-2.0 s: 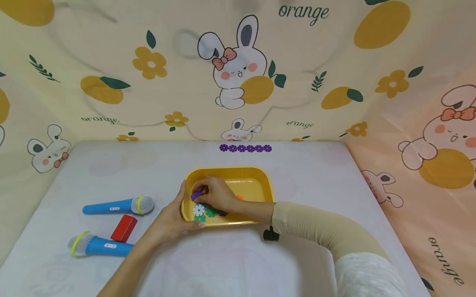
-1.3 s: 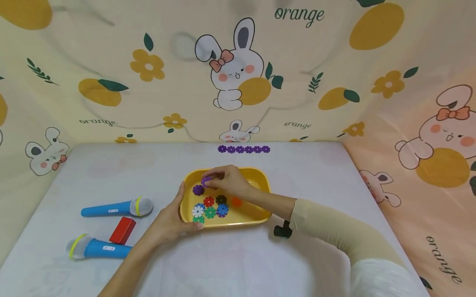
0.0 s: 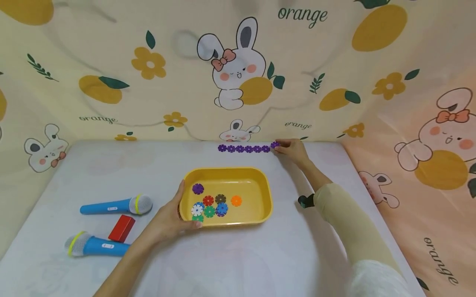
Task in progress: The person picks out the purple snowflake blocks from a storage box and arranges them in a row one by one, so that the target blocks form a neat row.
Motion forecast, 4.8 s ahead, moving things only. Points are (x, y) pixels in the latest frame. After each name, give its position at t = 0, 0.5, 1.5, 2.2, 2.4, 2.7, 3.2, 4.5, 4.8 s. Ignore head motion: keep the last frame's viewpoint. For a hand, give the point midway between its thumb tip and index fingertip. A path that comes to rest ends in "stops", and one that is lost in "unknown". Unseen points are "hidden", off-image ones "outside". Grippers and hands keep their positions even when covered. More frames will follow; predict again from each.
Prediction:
purple snowflake block: (198, 189) (198, 189) (198, 189) (198, 189) (198, 189) (198, 189) (197, 190) (245, 155) (264, 145)
right hand: (279, 145) (279, 146) (250, 152) (211, 181) (206, 184) (202, 186) (202, 187) (249, 155) (267, 146)

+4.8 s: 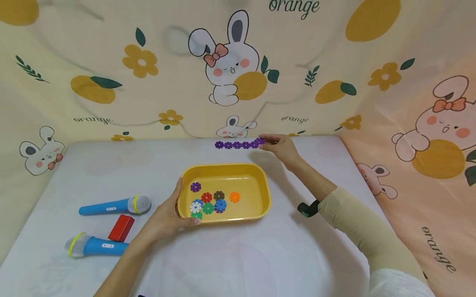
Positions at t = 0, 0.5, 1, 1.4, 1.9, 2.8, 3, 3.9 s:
purple snowflake block: (260, 141) (278, 138) (280, 143) stops
right hand: (264, 142) (283, 137) (286, 142) (285, 141) (262, 143) (209, 178) (204, 182) (198, 190)

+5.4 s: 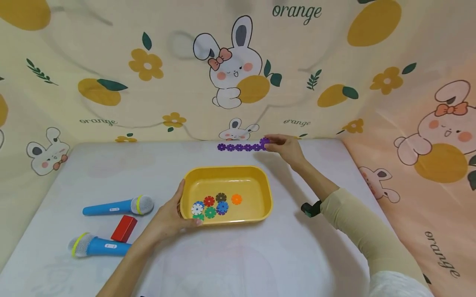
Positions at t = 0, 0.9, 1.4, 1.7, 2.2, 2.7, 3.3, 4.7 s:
purple snowflake block: (265, 143) (291, 145) stops
right hand: (269, 141) (297, 143) (296, 144) (289, 143) (262, 159) (238, 187) (225, 208) (221, 205)

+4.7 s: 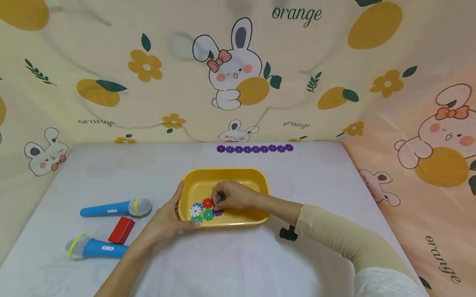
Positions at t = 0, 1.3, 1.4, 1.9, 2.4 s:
purple snowflake block: (217, 212) (221, 186) (225, 180) (253, 159) (284, 145)
right hand: (219, 207) (224, 185) (228, 180) (257, 160) (288, 146)

